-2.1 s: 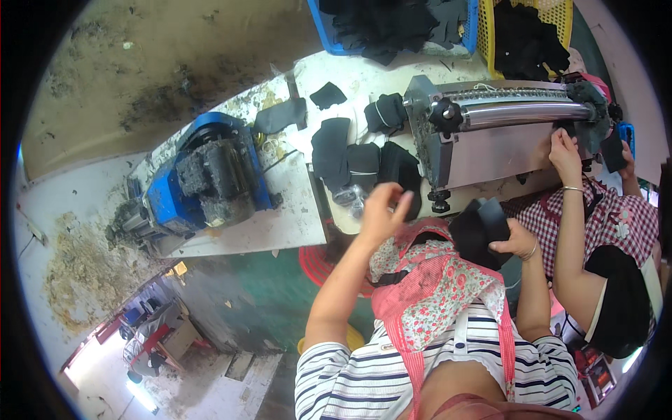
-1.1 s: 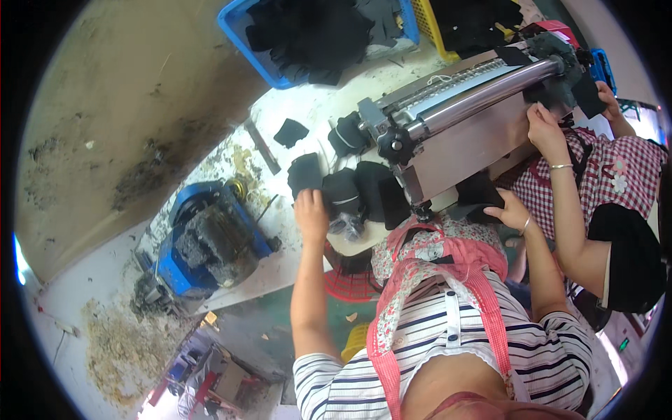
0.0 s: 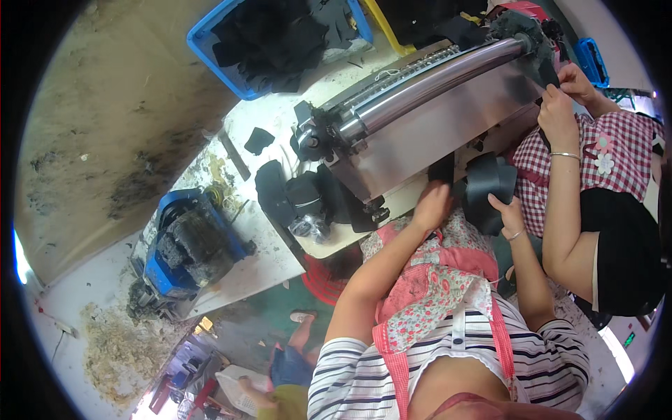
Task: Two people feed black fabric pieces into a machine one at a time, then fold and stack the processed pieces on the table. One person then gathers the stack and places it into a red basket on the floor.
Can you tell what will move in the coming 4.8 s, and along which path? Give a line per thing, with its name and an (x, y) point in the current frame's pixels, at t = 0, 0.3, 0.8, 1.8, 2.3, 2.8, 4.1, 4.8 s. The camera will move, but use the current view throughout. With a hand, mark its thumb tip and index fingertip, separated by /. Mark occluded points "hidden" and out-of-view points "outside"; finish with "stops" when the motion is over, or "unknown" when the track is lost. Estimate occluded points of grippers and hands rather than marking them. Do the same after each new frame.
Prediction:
stack of black fabric pieces: (488, 191) (494, 190) (494, 183) (428, 237) (443, 221) (437, 191) (429, 166) (428, 169)
black fabric piece: hidden hidden hidden hidden hidden hidden (403, 92) (391, 68)
left hand: (450, 197)/(443, 185) (447, 191)/(445, 181) (361, 214)/(344, 217) (414, 253)/(412, 216) (420, 226)/(432, 198) (427, 172)/(414, 151) (384, 82)/(377, 77) (389, 94)/(379, 84)
right hand: (490, 196)/(490, 190) (495, 195)/(496, 187) (493, 189)/(497, 178) (405, 118)/(409, 103) (425, 153)/(423, 154) (453, 171)/(449, 155) (449, 143)/(454, 142) (445, 136)/(459, 145)

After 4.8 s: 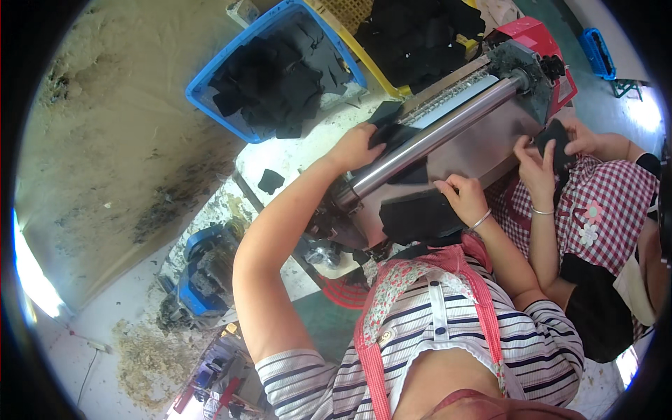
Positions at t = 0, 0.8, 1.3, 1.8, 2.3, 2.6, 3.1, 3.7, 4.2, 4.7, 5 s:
stack of black fabric pieces: (420, 216) (408, 158) (394, 220) (426, 248) (421, 220) (424, 215) (427, 216) (425, 218) (425, 221) (423, 220) (418, 234)
black fabric piece: (385, 118) (355, 121) (351, 171) (338, 126) hidden hidden hidden hidden hidden hidden hidden
black fabric piece: hidden hidden hidden (405, 204) (407, 157) (373, 119) (301, 96) hidden hidden hidden hidden
small black fabric piece: hidden hidden hidden hidden hidden hidden (360, 115) (360, 115) (364, 116) (306, 158) (304, 155)
left hand: (384, 146)/(375, 134) (351, 134)/(338, 116) (329, 226)/(358, 219) (329, 175)/(321, 163) (371, 145)/(368, 137) (351, 131)/(346, 125) (292, 126)/(285, 103) (317, 159)/(309, 154) (356, 134)/(347, 125) (284, 177)/(279, 164) (317, 202)/(301, 178)
right hand: (436, 186)/(450, 191) (445, 136)/(425, 129) (429, 209)/(407, 198) (441, 233)/(435, 218) (439, 211)/(437, 194) (442, 212)/(443, 197) (447, 219)/(448, 205) (449, 220)/(450, 208) (449, 226)/(450, 214) (445, 226)/(446, 210) (440, 237)/(439, 221)

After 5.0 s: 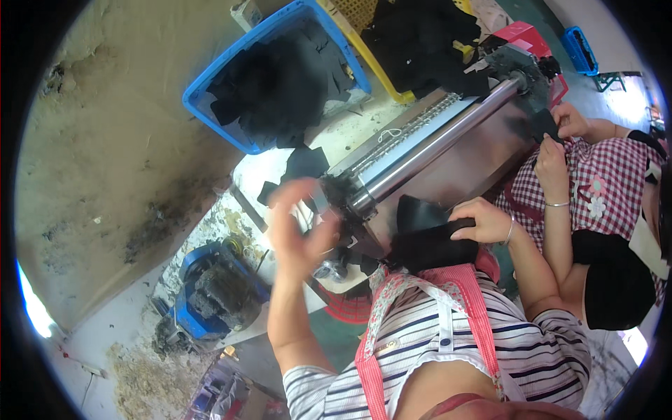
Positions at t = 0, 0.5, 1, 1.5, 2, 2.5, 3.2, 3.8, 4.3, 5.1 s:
stack of black fabric pieces: (433, 237) (436, 263) (429, 218) (429, 219) (432, 221) (434, 222) (439, 217) (436, 217) (427, 226) (425, 232)
black fabric piece: hidden hidden hidden (390, 140) (380, 143) (385, 133) (331, 108) hidden hidden hidden
left hand: (332, 210)/(315, 184) (427, 280)/(424, 253) (394, 180)/(383, 152) (375, 139)/(369, 125) (373, 154)/(375, 145) (379, 149)/(374, 144) (315, 133)/(314, 118) (303, 153)/(303, 142) (351, 137)/(346, 127) (368, 142)/(375, 138)
right hand: (455, 238)/(451, 222) (446, 253)/(444, 242) (448, 199)/(451, 188) (449, 198)/(453, 193) (450, 201)/(455, 195) (449, 199)/(452, 190) (456, 195)/(459, 193) (469, 214)/(471, 209) (442, 217)/(440, 195) (448, 231)/(450, 215)

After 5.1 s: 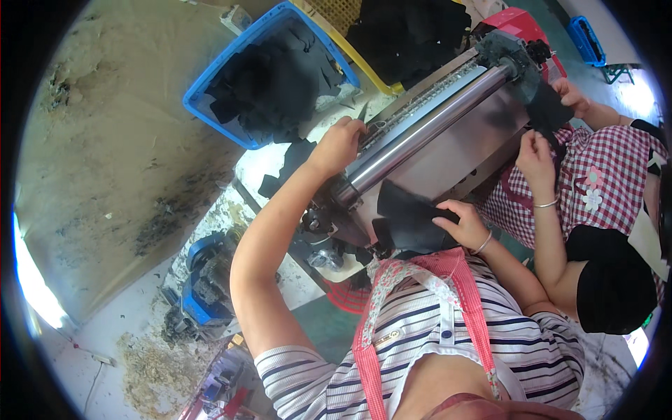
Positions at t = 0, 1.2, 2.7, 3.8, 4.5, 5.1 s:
stack of black fabric pieces: (415, 220) (420, 223) (430, 206) (427, 199) (449, 205) (418, 200)
black fabric piece: hidden hidden hidden hidden (399, 132) (300, 159)
left hand: (356, 134)/(363, 130) (291, 191)/(293, 176) (359, 126)/(359, 114) (368, 150)/(376, 147) (381, 128)/(373, 125) (296, 180)/(299, 173)
right hand: (437, 220)/(440, 204) (441, 206)/(438, 198) (441, 189)/(447, 188) (435, 178)/(440, 178) (437, 185)/(446, 179) (440, 191)/(446, 180)

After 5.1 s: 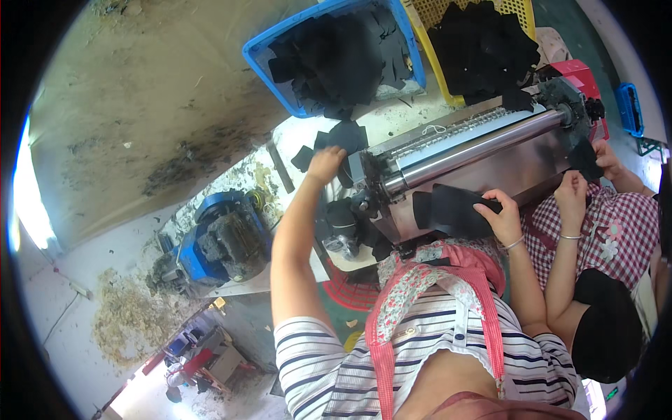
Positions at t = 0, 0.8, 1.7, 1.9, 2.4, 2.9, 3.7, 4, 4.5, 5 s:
stack of black fabric pieces: (455, 211) (458, 211) (470, 209) (474, 218) (481, 216) (472, 208) (475, 210) (470, 211) stops
black fabric piece: hidden hidden hidden (463, 178) (423, 87) (449, 174) (445, 126) (363, 90) hidden hidden
small black fabric piece: hidden hidden (439, 107) (447, 120) (443, 114) (439, 109) (439, 109) (439, 109) (439, 109) (420, 106)
left hand: (337, 158)/(342, 152) (338, 148)/(336, 144) (435, 129)/(438, 129) (444, 144)/(438, 138) (421, 98)/(414, 86) (440, 183)/(439, 166) (429, 118)/(427, 108) (342, 121)/(347, 115) (356, 139)/(349, 135) (404, 120)/(402, 116)
right hand: (477, 208)/(485, 199) (481, 209)/(484, 202) (493, 202)/(496, 201) (489, 195)/(494, 199) (490, 211)/(496, 196) (485, 198)/(483, 192) (491, 209)/(494, 200) (488, 206)/(492, 197) (487, 214)/(493, 200) (487, 215)/(491, 204)

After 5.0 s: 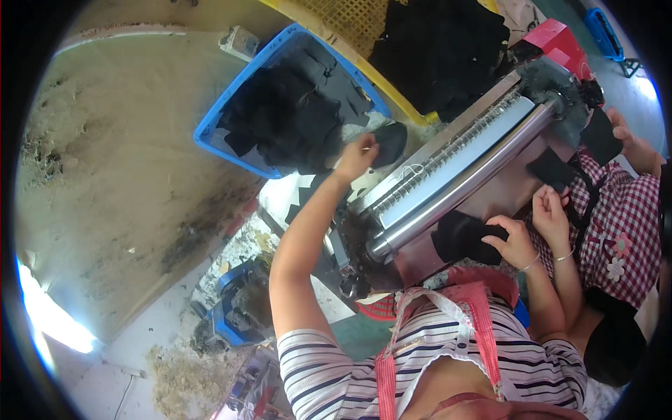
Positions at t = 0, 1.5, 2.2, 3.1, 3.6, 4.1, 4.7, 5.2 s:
stack of black fabric pieces: (466, 238) (461, 286) (466, 234) (467, 235) (460, 241) (469, 235) hidden hidden
black fabric piece: hidden hidden hidden hidden (439, 177) (411, 159) hidden hidden
black fabric piece: hidden hidden hidden hidden hidden hidden (392, 159) (328, 191)
left hand: (379, 152)/(376, 145) (417, 218)/(413, 204) (436, 164)/(422, 164) (396, 136)/(396, 125) (417, 172)/(414, 163) (413, 180)/(411, 173) (370, 158)/(363, 144) (331, 215)/(324, 206)
right hand: (486, 239)/(489, 224) (485, 262)/(480, 256) (484, 226)/(482, 218) (485, 231)/(489, 223) (480, 226)/(487, 220) (485, 230)/(489, 223) (483, 236)/(483, 234) (475, 256)/(476, 254)

